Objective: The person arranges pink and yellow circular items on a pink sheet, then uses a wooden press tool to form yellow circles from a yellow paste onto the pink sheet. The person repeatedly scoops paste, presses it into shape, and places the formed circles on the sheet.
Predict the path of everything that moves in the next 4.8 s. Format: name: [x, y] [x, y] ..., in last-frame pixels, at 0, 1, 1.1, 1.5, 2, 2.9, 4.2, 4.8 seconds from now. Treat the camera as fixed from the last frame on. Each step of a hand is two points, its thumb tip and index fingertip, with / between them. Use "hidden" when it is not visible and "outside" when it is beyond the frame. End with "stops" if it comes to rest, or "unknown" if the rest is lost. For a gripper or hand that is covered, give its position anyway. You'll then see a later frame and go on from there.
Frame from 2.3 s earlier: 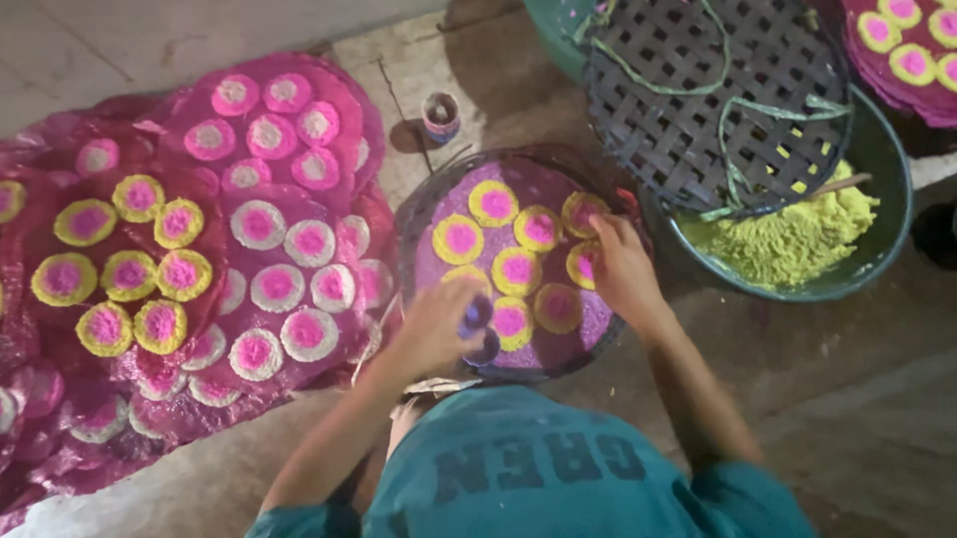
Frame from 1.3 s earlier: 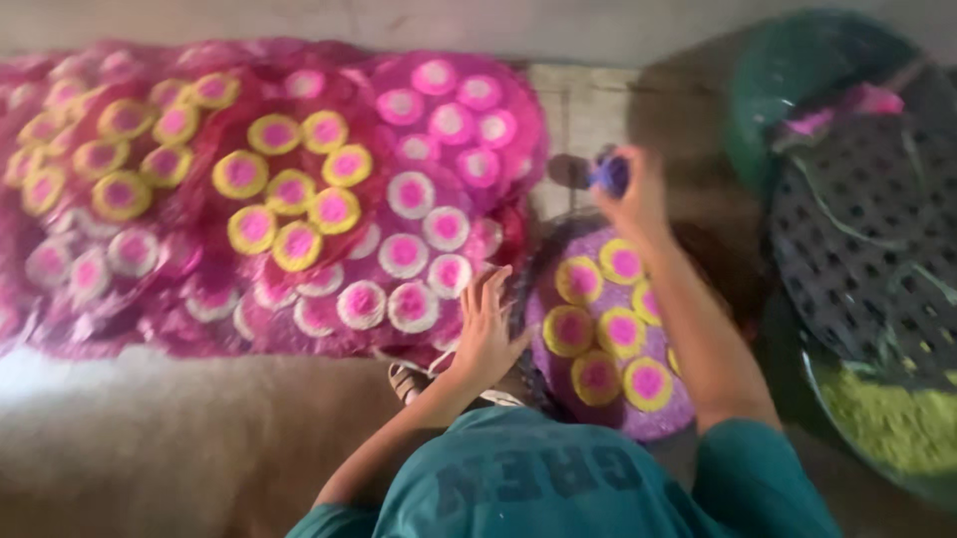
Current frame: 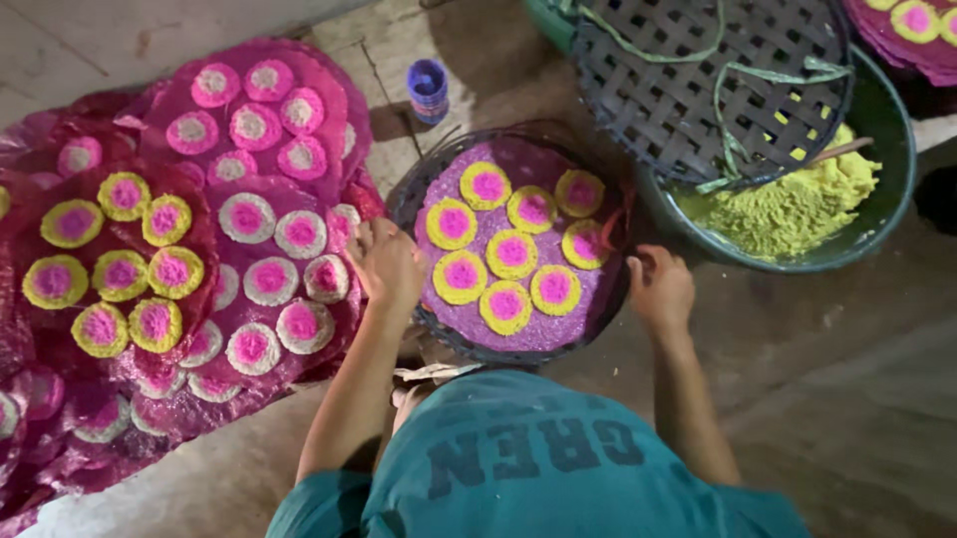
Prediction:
pink sheet with nine yellow rounds: [511, 251] [486, 251] [491, 251] [421, 310] [14, 164] outside outside outside
blue-rimmed woven tray: [511, 247] [511, 247] [511, 247] [511, 247] [511, 247] [511, 247] [511, 247] [442, 222]
left hand: [419, 257]/[409, 252] [391, 252]/[381, 248] [397, 251]/[386, 248] [326, 256]/[316, 250] outside [85, 305]/[76, 292] [45, 282]/[44, 266] [333, 218]/[318, 188]
right hand: [628, 262]/[640, 253] [585, 197]/[592, 198] [590, 193]/[599, 197] [516, 185]/[523, 174] [208, 50]/[212, 23] [158, 109]/[156, 97] [218, 44]/[230, 20] [558, 239]/[585, 228]

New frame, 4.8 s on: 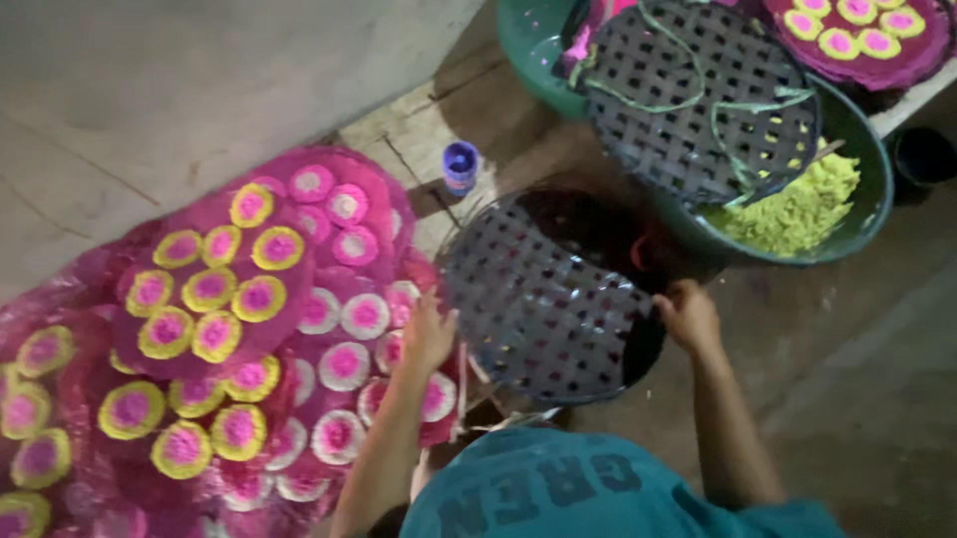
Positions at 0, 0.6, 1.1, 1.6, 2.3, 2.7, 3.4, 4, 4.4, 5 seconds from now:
red sheet with yellow-centered pink rounds: hidden hidden [558, 351] [558, 351] [558, 351] [558, 351] [558, 351] [558, 351] [571, 349] [565, 325]
blue-rimmed woven tray: [550, 296] [548, 288] [688, 149] [700, 142] stops
small orange cup: hidden hidden [475, 388] [482, 313] [503, 271] hidden hidden hidden hidden hidden
small dark purple cup: hidden hidden [623, 325] [613, 312] [605, 310] [502, 300] hidden hidden hidden hidden
left hand: [454, 309]/[434, 286] [412, 289]/[414, 279] [484, 341]/[452, 300] [493, 321]/[471, 287] [507, 290]/[478, 236] [516, 333]/[450, 273] [493, 333]/[448, 304] [491, 336]/[481, 320] [488, 334]/[477, 320] [459, 334]/[452, 322]
right hand: [653, 293]/[674, 280] [679, 296]/[670, 288] [807, 202]/[796, 192] [636, 325]/[632, 310] [596, 316]/[602, 300] [499, 316]/[488, 287] [497, 173]/[491, 128] [642, 267]/[649, 245] [630, 281]/[641, 249] [643, 273]/[647, 267]

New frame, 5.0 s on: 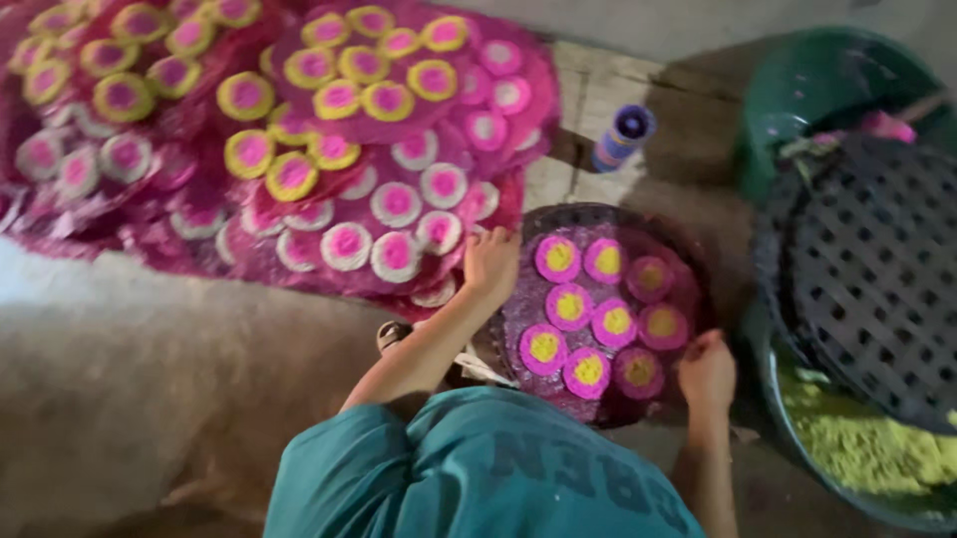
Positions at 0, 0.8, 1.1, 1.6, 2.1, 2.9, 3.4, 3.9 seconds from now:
red sheet with yellow-centered pink rounds: [598, 314] [545, 241] [427, 184] [439, 187] [439, 187] hidden hidden hidden
woven tray with red and white handles: [601, 311] [601, 311] [601, 311] [601, 311] [601, 311] [636, 221] [954, 296] hidden
stack of small plastic cups: [624, 138] [624, 138] [624, 138] [640, 63] [685, 142] outside outside outside
left hand: [511, 253]/[513, 242] [444, 186]/[445, 183] [315, 137]/[301, 122] [303, 154]/[298, 140] [524, 210]/[540, 193] [571, 177]/[569, 158] [689, 331]/[675, 301] unknown
right hand: [690, 340]/[698, 340] [638, 238]/[643, 234] [528, 163]/[534, 153] [650, 64]/[666, 84] [700, 181]/[675, 158] outside outside outside

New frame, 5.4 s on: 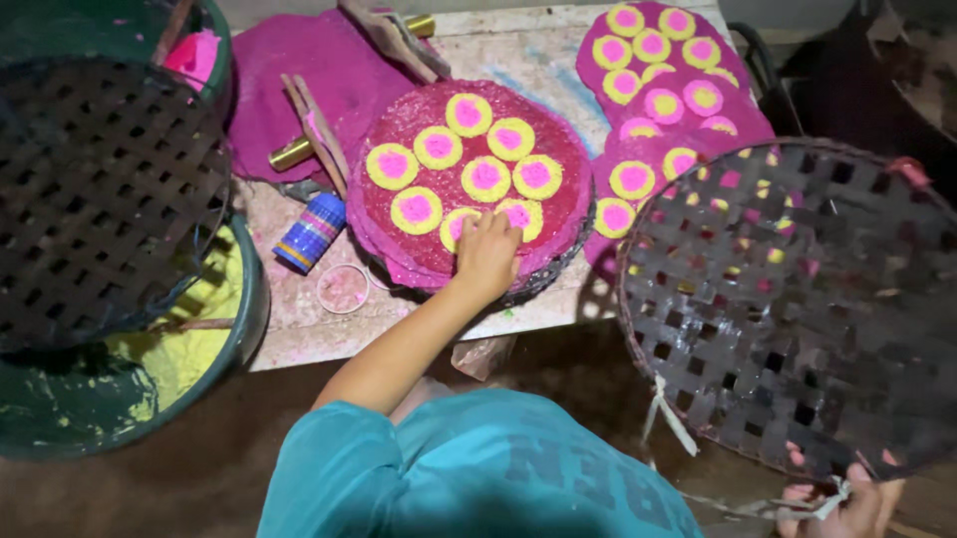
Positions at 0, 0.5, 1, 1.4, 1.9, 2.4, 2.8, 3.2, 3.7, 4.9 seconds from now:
woven tray with red and white handles: [792, 311] [728, 298] [630, 286] [537, 255] [472, 130] [442, 166] [454, 179] [436, 198] stops
red sheet with nine yellow rounds: [467, 172] [469, 168] [458, 143] [489, 186] [463, 112] [428, 154] [419, 187] stops
left hand: [515, 260]/[514, 240] [509, 255]/[510, 247] [499, 172]/[501, 169] [557, 231]/[556, 222] [391, 174]/[355, 146] [408, 299]/[420, 281] [316, 252]/[269, 208] [294, 265]/[262, 227] [294, 264]/[242, 246] [421, 314]/[376, 239]
right hand: [859, 469]/[870, 446] [819, 432]/[822, 408] [728, 380]/[730, 353] [609, 313]/[612, 286] [559, 206]/[564, 175] [535, 223]/[534, 198] [545, 236]/[544, 229] [548, 243]/[561, 210] [486, 215]/[488, 190] [431, 125]/[423, 114]

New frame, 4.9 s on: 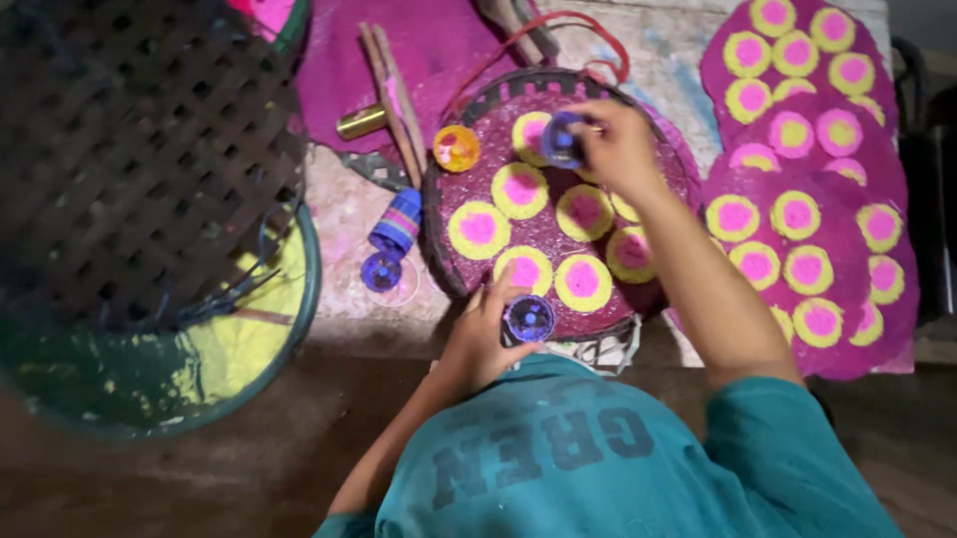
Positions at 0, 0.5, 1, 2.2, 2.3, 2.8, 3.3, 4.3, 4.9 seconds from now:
blue-rimmed woven tray: [132, 157] [132, 157] [151, 182] [583, 188] [581, 197] [576, 202] stops
pink sheet with eight yellow rounds: [781, 266] [781, 266] [781, 266] [781, 266] [781, 266] [781, 266] [781, 266] [759, 251] [819, 252]
small dark purple cup: [565, 139] [660, 151] [628, 157] hidden hidden hidden hidden hidden hidden
left hand: [535, 351]/[506, 263] [434, 278]/[394, 237] [101, 300]/[52, 321] [458, 242]/[431, 209] [458, 247]/[430, 216] [451, 258]/[407, 228] [259, 276]/[194, 261] [706, 199]/[696, 165] [778, 174]/[788, 152]
right hand: [580, 131]/[574, 116] [680, 143]/[680, 137] [657, 127]/[659, 109] [719, 235]/[708, 232] [711, 236]/[704, 238] [705, 237]/[698, 245] [782, 258]/[783, 254] [886, 246]/[892, 237] [946, 238]/[946, 237]

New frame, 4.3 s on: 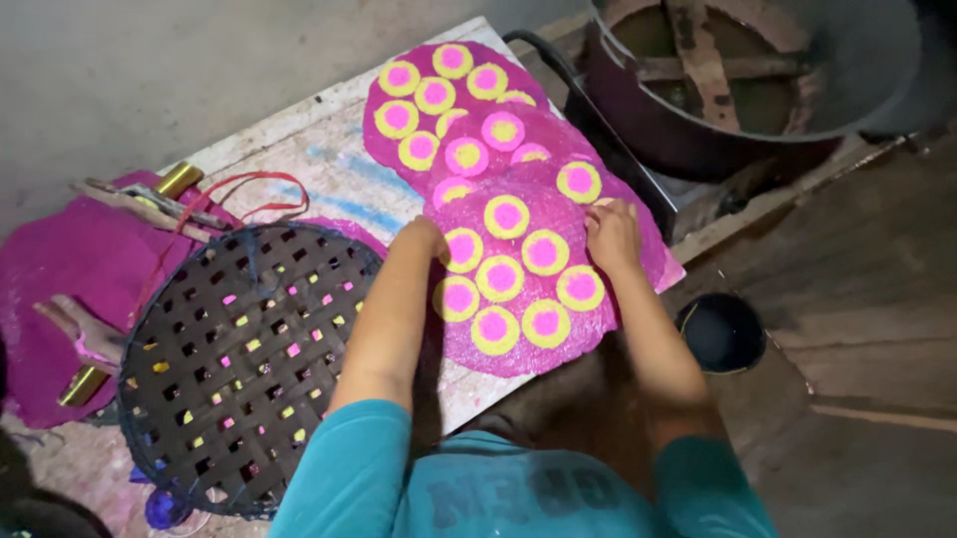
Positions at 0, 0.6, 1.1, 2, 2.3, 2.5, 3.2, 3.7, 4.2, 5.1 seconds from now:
pink sheet with eight yellow rounds: [516, 276] [537, 263] [461, 181] [282, 371] stops
stack of small plastic cups: [158, 469] [158, 469] [158, 469] [158, 469] [182, 465] [170, 468] [115, 493] [162, 378] hidden hidden
small blue cup: [167, 507] [167, 507] [167, 507] [167, 507] [167, 507] [167, 507] [167, 507] [203, 503] [175, 504] [330, 267]
small blue cup: hidden hidden hidden hidden hidden hidden hidden hidden [387, 439] [379, 419]
left hand: [445, 263]/[427, 237] [459, 225]/[454, 204] [274, 201]/[254, 181] [149, 479]/[100, 468] [212, 476]/[148, 478] [196, 476]/[140, 477] [142, 520]/outside [207, 521]/[137, 521] [168, 533]/[91, 530] outside
right hand: [589, 221]/[589, 212] [597, 206]/[600, 204] [590, 89]/[591, 90] [307, 268]/[293, 256] [303, 312]/[293, 302] [299, 321]/[290, 312] [140, 467]/[131, 452] [167, 360]/[151, 355] [293, 478]/[281, 465] [340, 232]/[328, 214]

